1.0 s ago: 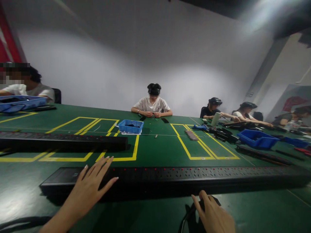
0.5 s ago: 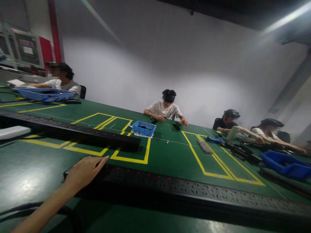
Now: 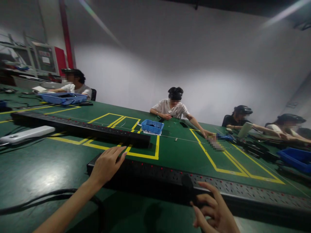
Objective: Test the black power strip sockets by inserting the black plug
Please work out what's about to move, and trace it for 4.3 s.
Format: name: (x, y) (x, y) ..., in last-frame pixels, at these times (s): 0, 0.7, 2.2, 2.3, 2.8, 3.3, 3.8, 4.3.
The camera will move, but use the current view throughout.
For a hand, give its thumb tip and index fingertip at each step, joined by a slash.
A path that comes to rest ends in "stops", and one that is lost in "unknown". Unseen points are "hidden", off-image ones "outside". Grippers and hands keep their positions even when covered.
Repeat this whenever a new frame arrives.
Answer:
black plug with cable: hidden (135, 139) (127, 166) (126, 164) (115, 159) (119, 162) (121, 161) (122, 162)
left hand: (127, 155)/(127, 149) (137, 149)/(140, 145) (116, 166)/(119, 155) (117, 166)/(121, 156) (117, 167)/(116, 153) (120, 149)/(122, 147) (118, 161)/(119, 164) (122, 159)/(120, 164)

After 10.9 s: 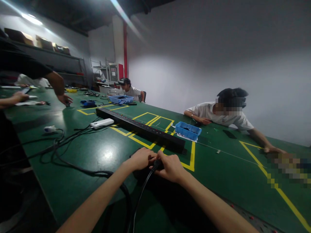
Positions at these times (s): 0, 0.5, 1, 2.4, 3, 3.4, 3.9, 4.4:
black plug with cable: (157, 164) (158, 164) (178, 155) (168, 169) (168, 173) (169, 171) stops
left hand: (157, 158)/(154, 162) (158, 158)/(154, 162) (162, 159)/(158, 162) (162, 158)/(158, 162) (162, 159)/(158, 162) (165, 163)/(163, 167) (168, 164)/(167, 166) (168, 165)/(166, 167)
right hand: (154, 169)/(159, 160) (152, 168)/(158, 160) (172, 152)/(175, 152) (164, 168)/(165, 162) (164, 174)/(164, 164) (163, 175)/(169, 165) (165, 173)/(170, 164) (165, 177)/(170, 164)

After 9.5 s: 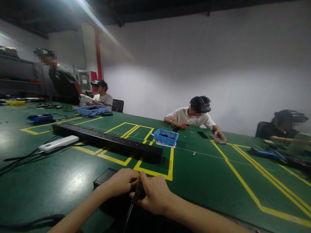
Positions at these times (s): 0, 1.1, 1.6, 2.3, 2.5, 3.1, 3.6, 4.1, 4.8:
black plug with cable: (139, 189) (139, 189) (139, 189) (157, 170) (163, 175) (154, 191) (151, 198) (152, 195) (152, 195)
left hand: (138, 182)/(139, 185) (139, 181)/(138, 186) (138, 181)/(138, 185) (143, 179)/(132, 187) (143, 180)/(136, 185) (143, 180)/(139, 186) (146, 175)/(141, 182) (153, 184)/(147, 188) (152, 185)/(146, 189)
right hand: (133, 195)/(140, 180) (133, 195)/(139, 180) (133, 196)/(139, 181) (149, 168)/(153, 166) (156, 171)/(159, 171) (147, 193)/(152, 186) (145, 206)/(148, 190) (144, 206)/(150, 187) (146, 205)/(150, 188)

